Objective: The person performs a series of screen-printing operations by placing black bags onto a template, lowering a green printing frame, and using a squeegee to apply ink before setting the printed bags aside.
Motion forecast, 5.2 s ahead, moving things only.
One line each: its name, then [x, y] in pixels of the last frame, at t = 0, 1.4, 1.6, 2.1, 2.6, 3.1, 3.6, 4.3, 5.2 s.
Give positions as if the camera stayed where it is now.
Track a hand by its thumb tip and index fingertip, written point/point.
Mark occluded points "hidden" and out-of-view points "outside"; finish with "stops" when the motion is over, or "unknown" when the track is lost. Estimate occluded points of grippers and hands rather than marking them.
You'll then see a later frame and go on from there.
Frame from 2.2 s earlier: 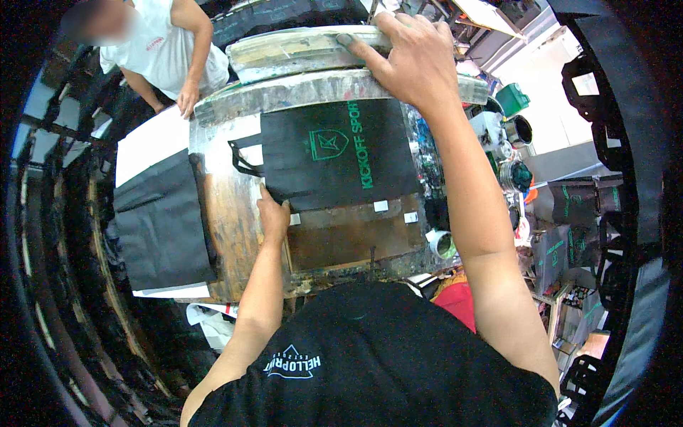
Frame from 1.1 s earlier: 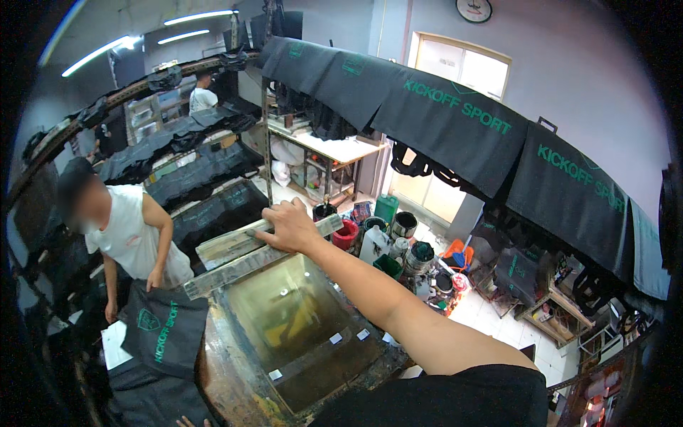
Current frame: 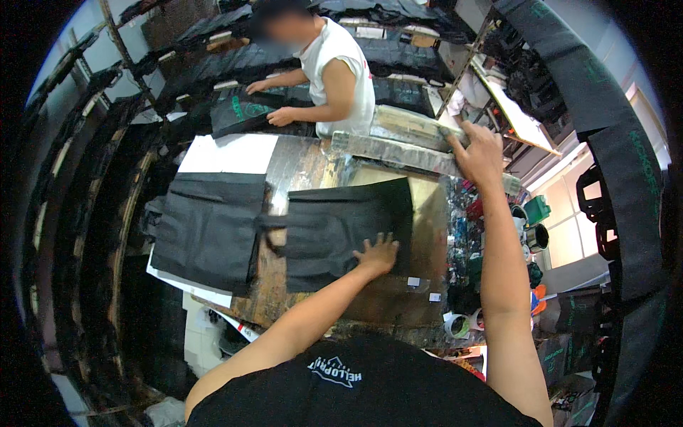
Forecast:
green screen-printing frame: [411, 158] [415, 159] [416, 162] [408, 164] [410, 168] [408, 169] [406, 189] [388, 220] [378, 234]
wooden squeegee: [418, 128] [420, 134] [421, 135] [415, 131] [418, 124] [417, 125] [412, 159] [381, 258] [387, 162]
black tote bag: [348, 233] [394, 227] [392, 225] [386, 227] [388, 234] [388, 235] [412, 229] stops
left hand: [395, 250]/[390, 238] [399, 303]/[392, 270] [399, 296]/[391, 268] [385, 202]/[380, 194] [382, 187]/[369, 175] [385, 185]/[367, 173] [337, 199]/[359, 192] [318, 264]/[333, 270] [328, 268]/[335, 292]
right hand: [447, 136]/[463, 131] [440, 126]/[461, 135] [440, 131]/[462, 141] [438, 134]/[456, 133] [441, 125]/[458, 128] [439, 128]/[458, 130] [433, 172]/[453, 159] [406, 274]/[410, 252] [408, 174]/[409, 154]

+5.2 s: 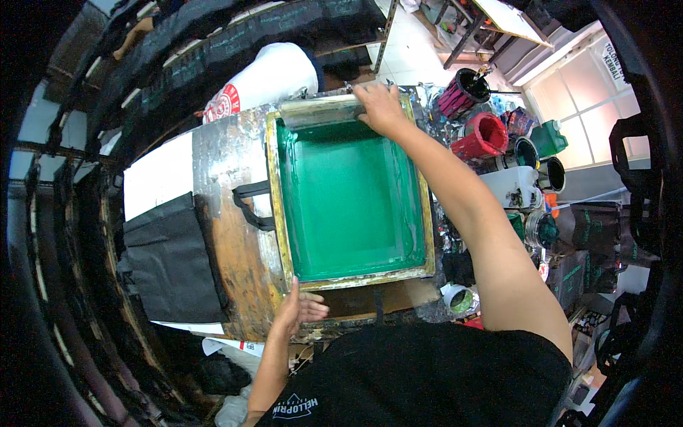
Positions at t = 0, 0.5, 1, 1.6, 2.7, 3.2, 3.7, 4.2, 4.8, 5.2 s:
green screen-printing frame: [350, 194] [353, 194] [353, 194] [353, 194] [353, 194] [355, 204] [349, 149] [339, 107] [356, 116] [362, 113]
wooden squeegee: [331, 111] [333, 111] [341, 112] [349, 190] [351, 264] [347, 269] [310, 169] [299, 116] [327, 103] [336, 103]
black tote bag: [338, 313] [338, 313] [338, 313] [338, 313] [338, 313] [338, 313] [338, 313] [350, 216] [228, 226] [192, 189]
left hand: [294, 275]/[314, 288] [327, 133]/[307, 108] [329, 123]/[306, 115] [336, 203]/[315, 196] [304, 281]/[283, 260] [291, 280]/[267, 258] [284, 235]/[247, 220] [276, 235]/[270, 219] [154, 251]/[138, 256] [214, 293]/[191, 283]
right hand: [364, 117]/[358, 92] [363, 114]/[353, 102] [369, 117]/[366, 103] [384, 193]/[379, 181] [385, 271]/[378, 258] [388, 277]/[384, 260] [348, 166]/[413, 135] [319, 81]/[405, 72] [370, 111]/[410, 68] [391, 114]/[423, 80]

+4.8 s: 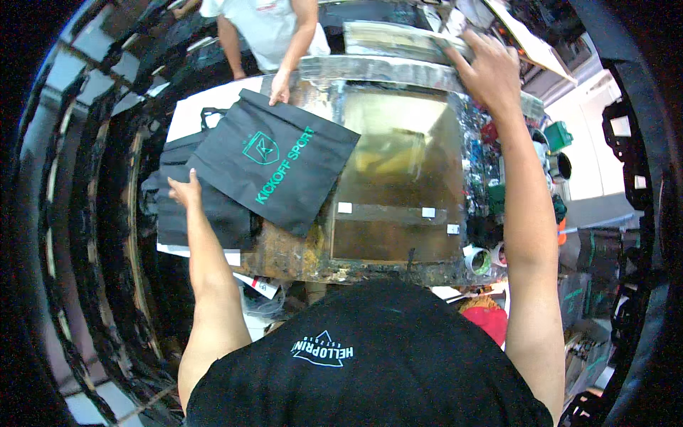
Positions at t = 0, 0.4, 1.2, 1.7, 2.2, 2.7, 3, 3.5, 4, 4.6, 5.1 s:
green screen-printing frame: [411, 77] [413, 77] [408, 80] [408, 81] [415, 68] [413, 66] [410, 70] [394, 142] [395, 146] [392, 152] [388, 159]
wooden squeegee: [411, 43] [412, 48] [409, 51] [407, 51] [408, 32] [403, 33] [405, 38] [391, 177] [390, 189] [384, 130] [387, 87]
black tote bag: [275, 160] [248, 122] [248, 122] hidden hidden hidden hidden hidden hidden hidden hidden
black tote bag: [203, 208] [198, 201] [205, 190] [322, 166] [387, 150] [393, 156] [395, 152] hidden hidden hidden hidden
left hand: [188, 177]/[168, 180] [239, 229]/[217, 215] [234, 200]/[231, 192] [369, 200]/[359, 179] [411, 195]/[409, 172] [423, 204]/[419, 181] [402, 169]/[395, 154] [308, 203]/[332, 201] [313, 207]/[329, 209] [308, 212]/[328, 218] [307, 207]/[332, 225]
right hand: [438, 47]/[458, 35] [447, 55]/[464, 44] [444, 57]/[464, 49] [441, 57]/[463, 49] [432, 25]/[465, 42] [432, 24]/[457, 21] [438, 42]/[459, 36] [427, 187]/[423, 163] [421, 200]/[421, 175] [417, 142]/[413, 122] [409, 92]/[406, 74]

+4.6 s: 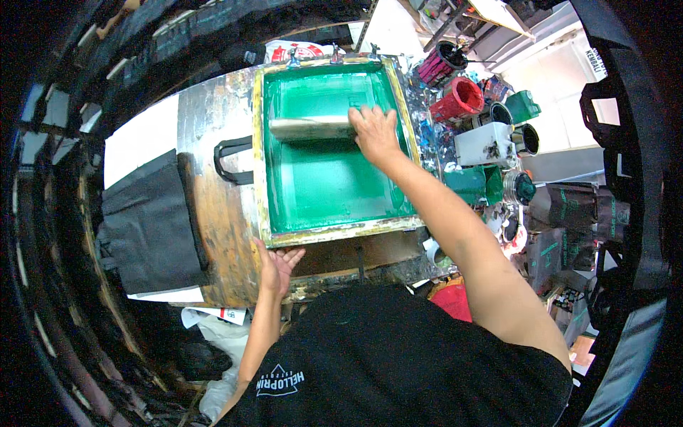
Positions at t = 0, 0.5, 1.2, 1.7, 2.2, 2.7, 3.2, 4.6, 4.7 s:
green screen-printing frame: [334, 149] [332, 154] [336, 149] [336, 149] [336, 149] [336, 149] [336, 149] [338, 101] [342, 95]
wooden squeegee: [320, 128] [321, 74] [319, 70] [326, 87] [335, 159] [341, 202] [336, 219] [308, 76] [312, 70]
left hand: [252, 239]/[276, 234] [250, 232]/[283, 238] [314, 83]/[293, 65] [303, 99]/[294, 91] [315, 173]/[302, 163] [324, 217]/[309, 207] [303, 247]/[277, 214] [274, 199]/[235, 186] [275, 204]/[238, 192]
right hand: [360, 135]/[353, 115] [348, 76]/[342, 55] [346, 74]/[337, 64] [357, 90]/[352, 82] [371, 159]/[364, 150] [379, 202]/[371, 192] [373, 225]/[365, 207] [357, 60]/[412, 66] [356, 54]/[412, 62]

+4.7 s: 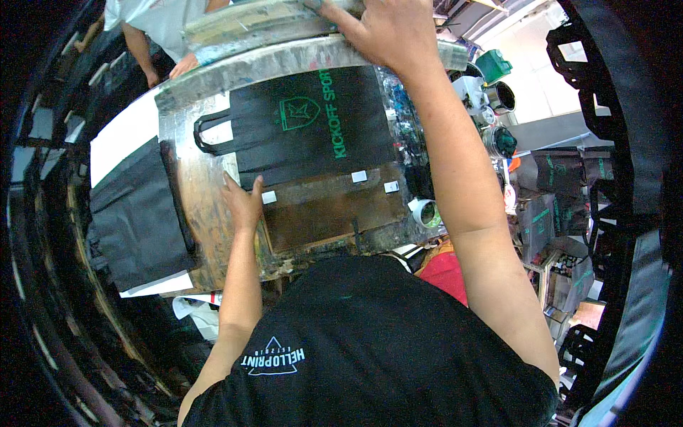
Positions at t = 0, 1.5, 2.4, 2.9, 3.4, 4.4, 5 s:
green screen-printing frame: [309, 56] [306, 29] [320, 27] [320, 19] [318, 27] [307, 26] [313, 87]
wooden squeegee: [275, 21] outside outside outside outside outside [296, 59]
black tote bag: [139, 219] [139, 219] [137, 222] [132, 230] [250, 142] [315, 122] [317, 154]
left hand: [256, 178]/[219, 169] [266, 253]/[250, 253] [179, 237]/[164, 230] [151, 221]/[156, 218] [329, 155]/[307, 140] [352, 205]/[335, 163] [165, 183]/[219, 124]
right hand: [311, 1]/[364, 8] outside outside outside outside outside [332, 54]/[353, 28]

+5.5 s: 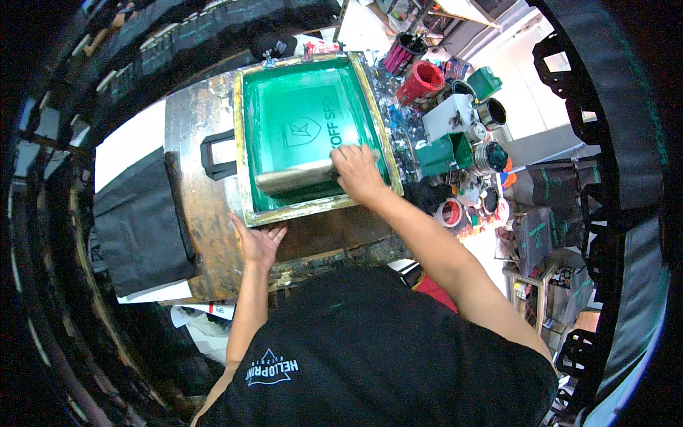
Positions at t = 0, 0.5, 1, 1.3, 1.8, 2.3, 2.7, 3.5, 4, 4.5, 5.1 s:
wooden squeegee: [305, 176] [315, 158] [321, 187] [307, 144] [286, 78] [294, 90] [292, 76] [300, 76] [306, 124] [319, 191] [318, 195]
left hand: [229, 216]/[257, 211] [229, 216]/[260, 208] [235, 213]/[264, 204] [231, 217]/[263, 209] [230, 220]/[261, 220] [283, 211]/[278, 221] [290, 97]/[275, 82] [278, 86]/[271, 77] [283, 137]/[275, 126] [295, 208]/[288, 194] [296, 215]/[290, 197]
right hand: [342, 177]/[336, 157] [350, 160]/[344, 135] [358, 180]/[346, 165] [341, 135]/[330, 124] [310, 73]/[300, 59] [321, 87]/[314, 79] [318, 74]/[313, 68] [326, 80]/[322, 69] [337, 124]/[333, 116] [352, 189]/[347, 181] [352, 194]/[347, 183]

